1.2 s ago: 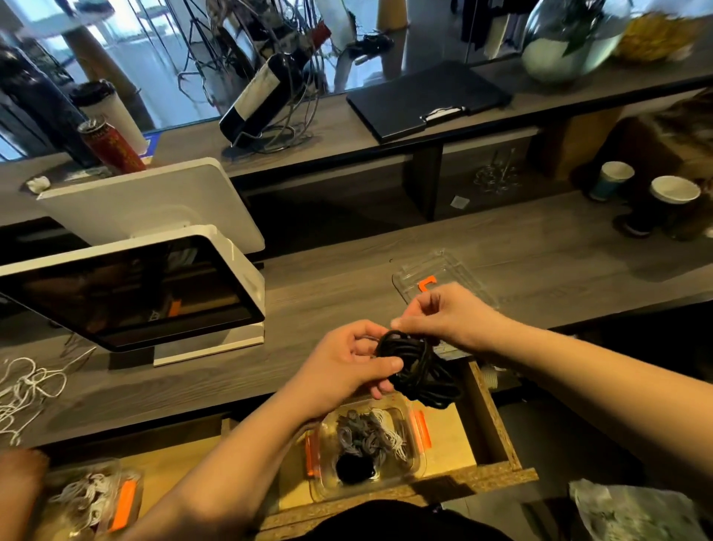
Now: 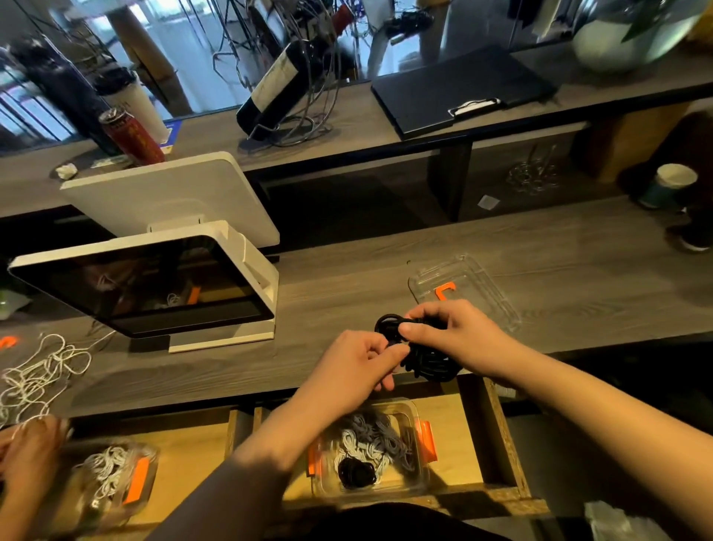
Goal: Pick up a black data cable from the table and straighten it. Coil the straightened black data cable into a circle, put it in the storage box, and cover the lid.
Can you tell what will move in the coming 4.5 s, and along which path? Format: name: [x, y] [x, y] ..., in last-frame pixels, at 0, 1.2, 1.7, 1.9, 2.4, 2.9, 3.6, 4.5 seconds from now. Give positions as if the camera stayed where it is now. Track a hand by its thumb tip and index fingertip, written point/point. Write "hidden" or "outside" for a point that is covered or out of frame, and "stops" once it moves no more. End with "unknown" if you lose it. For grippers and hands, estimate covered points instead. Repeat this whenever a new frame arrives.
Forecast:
coiled black data cable: [419, 348] [387, 311] [382, 346] [376, 360] [373, 437] [373, 458] stops
clear plastic lid with orange handle: [463, 293] [463, 293] [463, 293] [463, 293] [463, 293] [463, 293] [467, 295] [402, 382]
left hand: [407, 343]/[401, 369] [342, 307]/[338, 347] [329, 356]/[316, 389] [331, 373]/[325, 358] [349, 449]/[338, 430] [339, 426]/[344, 428] [433, 327]/[437, 330] [341, 370]/[345, 368]
right hand: [403, 327]/[398, 328] [337, 340]/[358, 285] [366, 356]/[341, 342] [360, 371]/[343, 357] [355, 433]/[371, 425] [398, 421]/[400, 423] [501, 312]/[511, 308] [445, 361]/[441, 349]

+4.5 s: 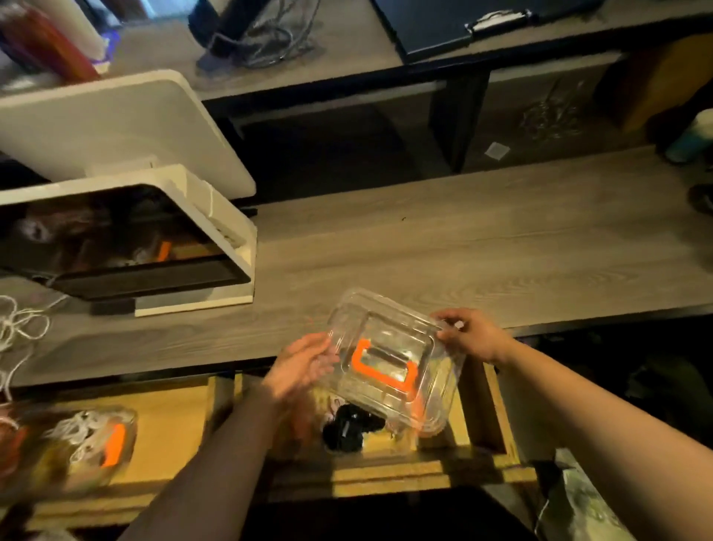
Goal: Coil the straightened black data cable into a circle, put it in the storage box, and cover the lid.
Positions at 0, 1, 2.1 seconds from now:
clear plastic lid with orange handle: [392, 359] [335, 421] [337, 416]
left hand: [324, 344]/[329, 340] [303, 429]/[297, 415] [307, 426]/[299, 420]
right hand: [439, 335]/[435, 320] [400, 414]/[409, 404] [398, 408]/[409, 400]

